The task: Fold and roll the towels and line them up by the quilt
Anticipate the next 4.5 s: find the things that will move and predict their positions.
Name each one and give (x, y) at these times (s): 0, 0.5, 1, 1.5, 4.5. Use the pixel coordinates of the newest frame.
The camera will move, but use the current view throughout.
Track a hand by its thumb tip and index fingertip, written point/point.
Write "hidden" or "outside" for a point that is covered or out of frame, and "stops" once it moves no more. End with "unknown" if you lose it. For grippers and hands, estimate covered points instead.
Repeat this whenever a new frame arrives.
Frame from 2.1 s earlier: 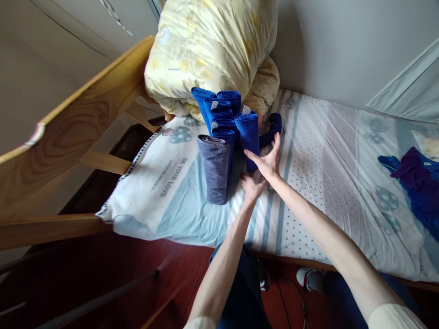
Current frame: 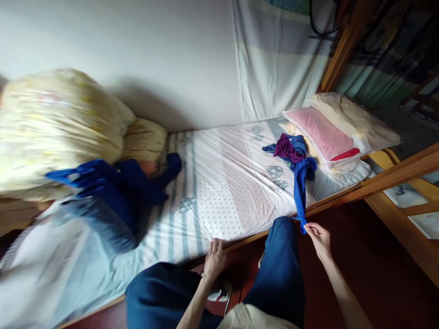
royal blue towel: (300, 187) (253, 303) (255, 285) (253, 284) outside
left hand: (221, 252)/(224, 240) outside/(225, 304) outside/(232, 310) (207, 327)/(214, 328) outside
right hand: (303, 224)/(305, 226) outside (236, 321)/outside outside/(210, 325) (352, 221)/(346, 215)

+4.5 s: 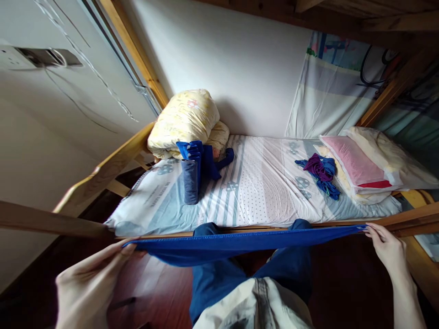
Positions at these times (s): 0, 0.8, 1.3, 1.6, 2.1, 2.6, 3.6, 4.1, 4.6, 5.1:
royal blue towel: (244, 243) (273, 171) (260, 201) (260, 206) (254, 204) stops
left hand: (139, 239)/(131, 236) (212, 173)/(212, 174) (208, 217)/(210, 219) (208, 218)/(211, 218) (240, 208)/(241, 200) (240, 208)/(240, 199) (259, 204)/(259, 196) (257, 208)/(261, 201) (221, 204)/(222, 198) (264, 203)/(265, 195)
right hand: (366, 226)/(362, 224) (333, 182)/(330, 180) (306, 212)/(304, 213) (308, 215)/(305, 214) (246, 207)/(244, 198) (258, 207)/(258, 200) (297, 209)/(299, 201) stops

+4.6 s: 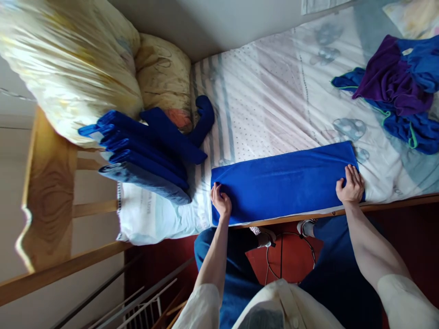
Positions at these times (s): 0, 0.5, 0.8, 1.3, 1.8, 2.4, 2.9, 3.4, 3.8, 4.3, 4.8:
left hand: (224, 192)/(224, 182) (283, 180)/(283, 166) (233, 176)/(230, 165) (248, 187)/(244, 174) (249, 186)/(244, 174) (250, 187)/(244, 174) (250, 187)/(244, 174) (250, 187)/(244, 174) (249, 187)/(244, 175) (270, 233)/(271, 216) (271, 233)/(276, 227)
right hand: (341, 180)/(344, 165) (341, 179)/(344, 165) (341, 179)/(344, 165) (342, 178)/(344, 165) (311, 175)/(315, 164) (320, 158)/(322, 147) (322, 169)/(324, 155) (349, 175)/(348, 162) (293, 212)/(292, 195) (279, 226)/(277, 218) (284, 214)/(283, 214)

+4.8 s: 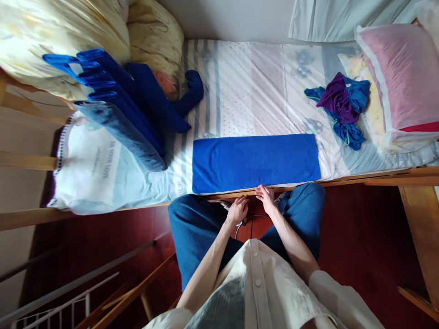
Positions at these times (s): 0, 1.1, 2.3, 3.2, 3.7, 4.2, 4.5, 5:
royal blue towel: (256, 162) (254, 161) (263, 165) (276, 183) (265, 211) (253, 169) (249, 110) (250, 149)
left hand: (245, 205)/(249, 200) (258, 137)/(259, 137) (248, 129)/(250, 128) (190, 132)/(187, 113) (163, 187)/(168, 160) (192, 128)/(191, 122) (188, 89)/(182, 78) (226, 171)/(222, 168)

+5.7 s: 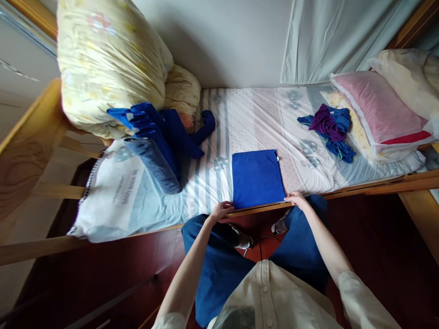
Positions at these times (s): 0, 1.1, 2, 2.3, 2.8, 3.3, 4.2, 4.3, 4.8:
left hand: (236, 208)/(233, 206) (234, 154)/(231, 157) (235, 158)/(235, 157) (232, 149)/(231, 146) (245, 154)/(237, 146) (244, 188)/(239, 177) (234, 205)/(232, 203) (235, 205)/(233, 203) (235, 201)/(232, 203)
right hand: (280, 199)/(289, 197) (271, 154)/(273, 154) (272, 153)/(272, 152) (271, 147)/(271, 146) (264, 154)/(264, 146) (270, 177)/(270, 167) (285, 199)/(283, 195) (283, 199)/(282, 195) (279, 197)/(280, 194)

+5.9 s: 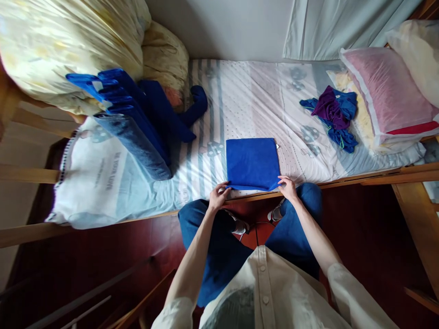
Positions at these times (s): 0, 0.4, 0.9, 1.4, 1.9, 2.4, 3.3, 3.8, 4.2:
left hand: (230, 187)/(228, 188) (229, 185)/(225, 188) (231, 187)/(227, 190) (229, 187)/(227, 191) (228, 188)/(227, 192) (229, 190)/(226, 185) (232, 192)/(240, 181) (228, 192)/(229, 188) (226, 188)/(227, 188)

